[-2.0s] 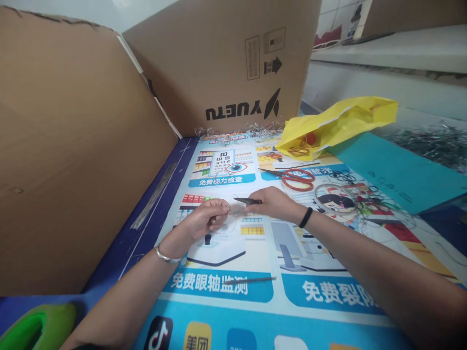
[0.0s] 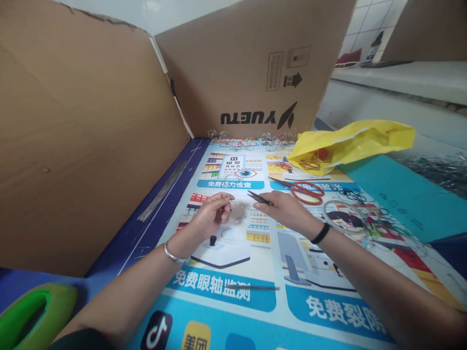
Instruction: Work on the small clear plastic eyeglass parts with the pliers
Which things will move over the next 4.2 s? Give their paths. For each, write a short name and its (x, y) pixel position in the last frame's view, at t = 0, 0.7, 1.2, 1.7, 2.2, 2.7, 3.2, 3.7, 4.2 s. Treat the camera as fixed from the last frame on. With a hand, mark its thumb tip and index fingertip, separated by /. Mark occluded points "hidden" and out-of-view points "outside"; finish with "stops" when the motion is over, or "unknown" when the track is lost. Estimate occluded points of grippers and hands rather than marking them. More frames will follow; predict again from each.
small black pliers (snips): (261, 199) (257, 206) (259, 211) (262, 209) (260, 199) (251, 204) (263, 199) (258, 206) (258, 208)
left hand: (230, 199)/(233, 199) (232, 200)/(233, 202) (240, 211)/(234, 212) (241, 211)/(241, 213) (235, 203)/(231, 207) (238, 207)/(234, 211) (240, 213)/(238, 216) (239, 211)/(237, 216) (239, 208)/(236, 211)
right hand: (256, 204)/(263, 209) (254, 213)/(263, 213) (259, 218)/(268, 219) (263, 214)/(272, 215) (254, 206)/(268, 211) (246, 215)/(256, 216) (257, 206)/(265, 205) (256, 213)/(261, 212) (256, 216)/(265, 219)

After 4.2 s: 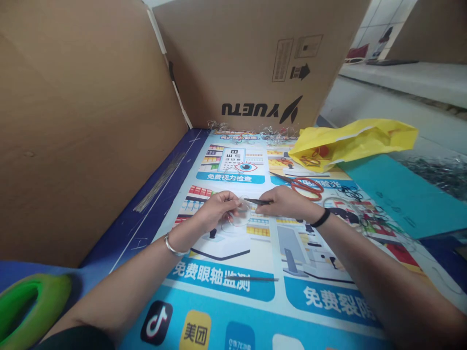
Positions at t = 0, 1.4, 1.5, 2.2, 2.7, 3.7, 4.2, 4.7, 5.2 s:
small black pliers (snips): (260, 202) (257, 203) (256, 202) (255, 198) (261, 184) (253, 195) (255, 192) (251, 197) (249, 196)
small clear plastic eyeglass piece: (244, 209) (243, 213) (243, 214) (244, 211) (238, 201) (238, 207) stops
left hand: (242, 202)/(238, 204) (242, 209)/(245, 207) (241, 208)/(246, 208) (243, 204)/(241, 209) (233, 191)/(234, 195) (235, 191)/(238, 195) stops
right hand: (258, 210)/(266, 213) (255, 212)/(266, 215) (254, 211)/(268, 215) (251, 205)/(264, 210) (254, 186)/(256, 195) (249, 201)/(257, 207) (250, 199)/(255, 206) (247, 203)/(256, 209) (246, 204)/(255, 209)

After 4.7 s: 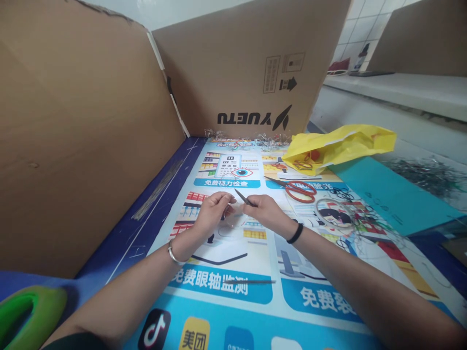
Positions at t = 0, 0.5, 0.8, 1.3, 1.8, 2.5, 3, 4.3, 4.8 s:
small black pliers (snips): (247, 200) (245, 200) (246, 198) (257, 193) (244, 204) stops
left hand: (231, 195)/(235, 200) (231, 196)/(235, 200) (226, 191)/(231, 194) (222, 190)/(227, 192) (221, 191)/(225, 189) (223, 194)/(226, 191) (225, 197)/(229, 193) (226, 199)/(229, 195) (228, 200)/(231, 196)
right hand: (242, 206)/(252, 212) (242, 207)/(251, 212) (241, 204)/(250, 211) (248, 195)/(247, 202) (242, 207)/(249, 207) (241, 210)/(248, 207) (242, 210)/(249, 208) stops

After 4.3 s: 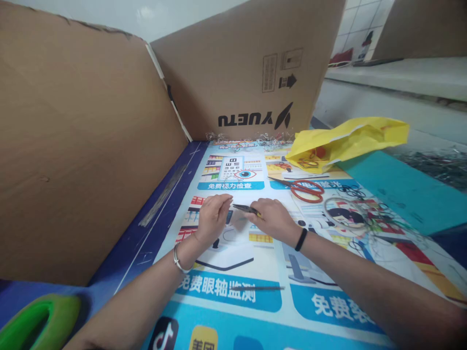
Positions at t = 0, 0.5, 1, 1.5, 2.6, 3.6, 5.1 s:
left hand: (229, 203)/(232, 198) (231, 204)/(233, 199) (232, 202)/(232, 196) (232, 199)/(234, 202) (232, 203)/(235, 201) (233, 202)/(235, 202) (238, 205)/(239, 209)

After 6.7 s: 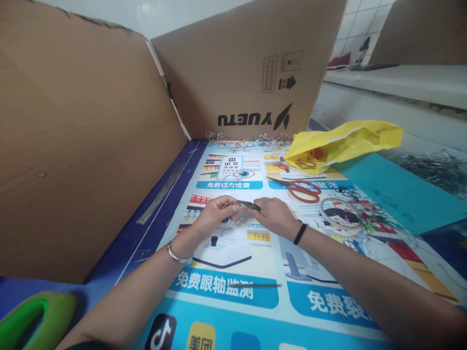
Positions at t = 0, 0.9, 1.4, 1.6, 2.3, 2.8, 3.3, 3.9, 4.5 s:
left hand: (238, 207)/(238, 208) (234, 203)/(231, 196) (233, 201)/(232, 200) (230, 200)/(232, 199) (230, 200)/(233, 200) (229, 199)/(232, 198) (231, 201)/(233, 202) (234, 204)/(238, 206) (235, 206)/(237, 210)

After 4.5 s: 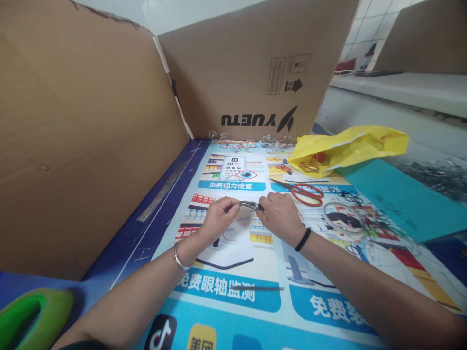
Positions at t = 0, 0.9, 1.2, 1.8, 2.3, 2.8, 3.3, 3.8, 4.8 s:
small black pliers (snips): (252, 205) (255, 204) (251, 211) (244, 228) (259, 200) (256, 202) (256, 204) (255, 204) (263, 192)
small clear plastic eyeglass piece: (244, 211) (241, 209) (228, 202) (231, 203) (239, 205) (246, 210) (240, 209) (244, 211) (238, 210)
left hand: (238, 207)/(241, 211) (237, 204)/(239, 204) (221, 190)/(223, 190) (224, 192)/(226, 192) (230, 195)/(231, 196) (237, 200)/(238, 203) (230, 197)/(229, 198) (235, 203)/(237, 205) (233, 200)/(231, 204)
right hand: (258, 208)/(262, 207) (257, 208)/(262, 207) (250, 217)/(260, 211) (248, 233)/(256, 227) (258, 204)/(270, 202) (256, 205)/(266, 204) (254, 206)/(263, 214) (255, 205)/(264, 215) (261, 196)/(271, 198)

